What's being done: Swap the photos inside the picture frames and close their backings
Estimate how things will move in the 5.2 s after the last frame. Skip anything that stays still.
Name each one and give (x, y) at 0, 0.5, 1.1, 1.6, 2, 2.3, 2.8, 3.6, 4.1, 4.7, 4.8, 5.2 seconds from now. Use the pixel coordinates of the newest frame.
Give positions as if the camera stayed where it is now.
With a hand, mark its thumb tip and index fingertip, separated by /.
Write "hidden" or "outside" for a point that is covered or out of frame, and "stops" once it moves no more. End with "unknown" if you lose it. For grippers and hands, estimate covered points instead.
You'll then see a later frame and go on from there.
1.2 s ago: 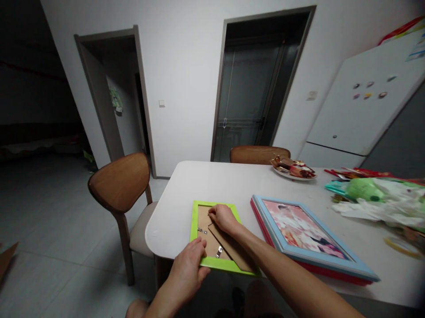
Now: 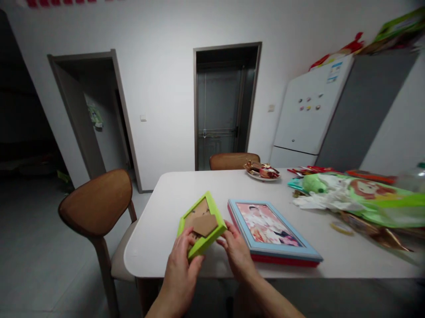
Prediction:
lime green picture frame: (201, 224) (254, 209) (266, 222) (205, 197) (193, 193) (193, 198) (193, 198) (193, 194) (206, 222) (204, 253) stops
brown backing board of the green frame: (201, 223) hidden hidden hidden hidden hidden hidden hidden hidden (205, 253) stops
photo of a woman in a yellow dress: hidden (253, 206) (266, 221) (205, 196) (193, 193) (194, 195) (194, 195) (194, 193) (210, 227) hidden hidden hidden
light blue picture frame: (267, 226) (267, 226) (272, 240) (206, 215) (194, 210) (193, 198) stops
red picture frame with photo: (269, 258) (269, 258) (276, 260) (207, 220) (194, 213) (187, 216) stops
left hand: (197, 257)/(200, 247) (248, 228)/(232, 203) (254, 257)/(244, 228) (190, 216)/(188, 209) (179, 205)/(176, 203) (183, 189)/(171, 177) (193, 182)/(190, 178) (181, 203)/(187, 218) (205, 234)/(204, 226) (221, 288)/(227, 274) (222, 287)/(227, 274) (212, 297)/(216, 274)
right hand: (220, 227)/(216, 223) (269, 213)/(268, 201) (293, 229)/(283, 228) (222, 203)/(222, 201) (210, 195)/(212, 193) (204, 189)/(209, 169) (202, 186)/(198, 180) (197, 209)/(198, 205) (215, 215)/(216, 203) (223, 246)/(217, 234) stops

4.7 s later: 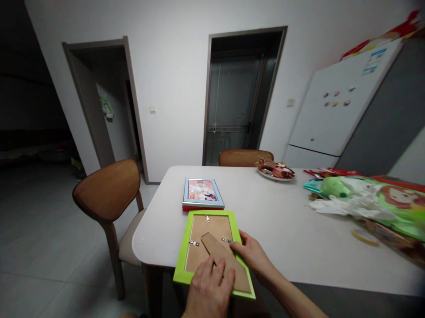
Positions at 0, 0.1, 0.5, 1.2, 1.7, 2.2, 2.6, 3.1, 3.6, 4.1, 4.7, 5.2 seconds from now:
brown backing board of the green frame: (212, 246) (211, 244) (210, 245) (208, 244) (208, 244) (208, 244) (208, 244) (208, 244) (207, 238) (166, 236) (156, 239) (156, 239)
photo of a woman in a yellow dress: hidden hidden hidden hidden hidden hidden hidden hidden hidden (212, 243) (216, 243) (200, 224)
left hand: (228, 282)/(235, 270) (230, 281)/(235, 270) (218, 290)/(223, 268) (203, 291)/(203, 270) (202, 291)/(203, 268) (201, 292)/(202, 262) (201, 289)/(202, 256) (200, 290)/(203, 258) (198, 267)/(196, 245) (156, 238)/(153, 228) (189, 259)/(188, 237) (195, 251)/(196, 231)
right hand: (231, 242)/(225, 229) (232, 242)/(226, 227) (232, 242)/(227, 229) (226, 233)/(224, 233) (194, 239)/(192, 240) (195, 228)/(196, 229) (202, 219)/(204, 220) (203, 226)/(201, 219) (212, 244)/(209, 236) (224, 234)/(224, 221) (237, 237)/(235, 217) (233, 234)/(237, 216)

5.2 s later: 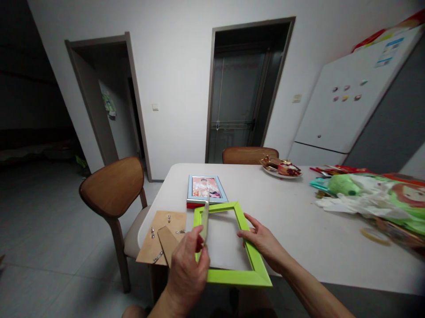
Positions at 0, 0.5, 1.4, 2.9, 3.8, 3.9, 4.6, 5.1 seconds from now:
brown backing board of the green frame: (163, 236) (163, 236) (163, 236) (163, 236) (165, 235) (165, 235) (222, 241) (224, 242)
photo of a woman in a yellow dress: (206, 221) (192, 240) (190, 232) (225, 239) (225, 241) (225, 241) hidden hidden
left hand: (202, 247)/(203, 228) (173, 258)/(169, 244) (185, 255)/(195, 235) (215, 274)/(221, 261) (147, 261)/(152, 241) (147, 259)/(151, 242) (214, 271)/(218, 257) (220, 289)/(221, 267)
right hand: (239, 232)/(243, 214) (249, 236)/(247, 224) (204, 225)/(205, 207) (234, 224)/(233, 222) (172, 264)/(175, 246) (167, 270)/(170, 247) (250, 266)/(237, 251) (243, 245)/(236, 239)

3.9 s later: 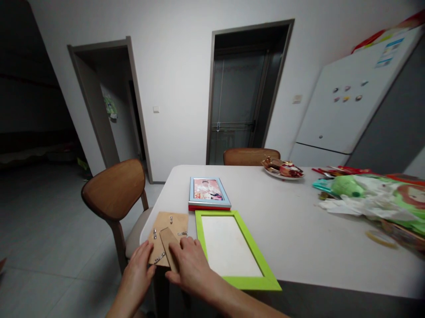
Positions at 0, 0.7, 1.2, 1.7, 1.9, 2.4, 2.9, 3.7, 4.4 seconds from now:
brown backing board of the green frame: (167, 238) (225, 244) stops
left hand: (149, 262)/(153, 245) (217, 275)/(221, 261) (223, 294)/(224, 271) (220, 288)/(221, 268) (221, 290)/(222, 269) (220, 291)/(221, 267) (219, 292)/(220, 266) (219, 293)/(219, 266) (219, 291)/(217, 260)
right hand: (170, 274)/(172, 250) (254, 270)/(240, 254) (246, 248)/(239, 241) (246, 240)/(239, 238) (247, 241)/(240, 238) (248, 240)/(242, 240) (231, 238)/(224, 236) (223, 225)/(219, 225) (218, 216)/(218, 217)

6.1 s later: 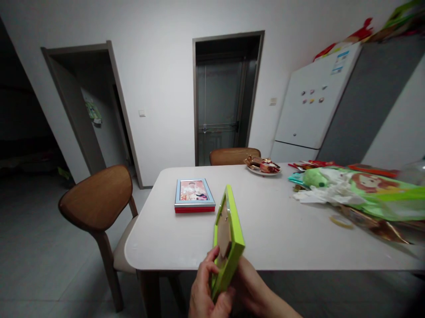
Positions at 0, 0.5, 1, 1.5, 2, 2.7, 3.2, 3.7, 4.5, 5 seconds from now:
lime green picture frame: (228, 240) (251, 230) (267, 224) (264, 227) stops
photo of a woman in a yellow dress: hidden (250, 229) (266, 223) (264, 226) stops
light blue picture frame: (194, 192) (194, 192) (194, 192) (194, 191) (189, 210) (206, 249) (205, 249) (202, 245) stops
pink portrait photo with cream paper insert: (193, 191) (193, 191) (193, 191) (193, 191) (190, 208) hidden hidden hidden hidden hidden
left hand: (228, 290)/(224, 277) (237, 255)/(221, 224) (253, 256)/(255, 241) (202, 226)/(198, 219) (183, 217)/(183, 212) (227, 283)/(233, 267) (203, 294)/(204, 275) (197, 287)/(199, 271) (196, 287)/(199, 270) (196, 288)/(198, 266)
right hand: (224, 247)/(214, 246) (266, 231)/(267, 220) (287, 222)/(285, 216) (209, 210)/(206, 200) (197, 236)/(192, 224) (226, 243)/(216, 229) (226, 244)/(220, 232) (217, 237)/(213, 230) (185, 244)/(184, 245) (184, 242)/(184, 243)

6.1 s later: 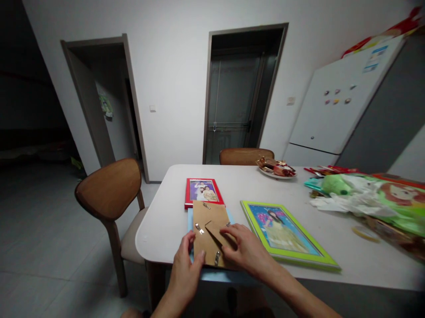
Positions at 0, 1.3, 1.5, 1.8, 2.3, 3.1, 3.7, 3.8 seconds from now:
brown backing board of the blue frame: (213, 233) (158, 237) stops
pink portrait photo with cream paper insert: hidden (218, 235) (213, 232) (185, 234) (184, 243) (182, 237) (218, 235) (226, 239)
left hand: (203, 253)/(198, 236) (234, 278)/(222, 238) (217, 263)/(221, 233) (183, 246)/(182, 239) (185, 271)/(185, 293) (184, 264)/(192, 244) (202, 249)/(194, 231) (208, 263)/(198, 238)
right hand: (225, 247)/(218, 234) (235, 234)/(240, 213) (233, 230)/(239, 210) (242, 237)/(241, 220) (241, 242)/(238, 233) (200, 237)/(196, 223) (230, 226)/(223, 215) (236, 227)/(227, 215)

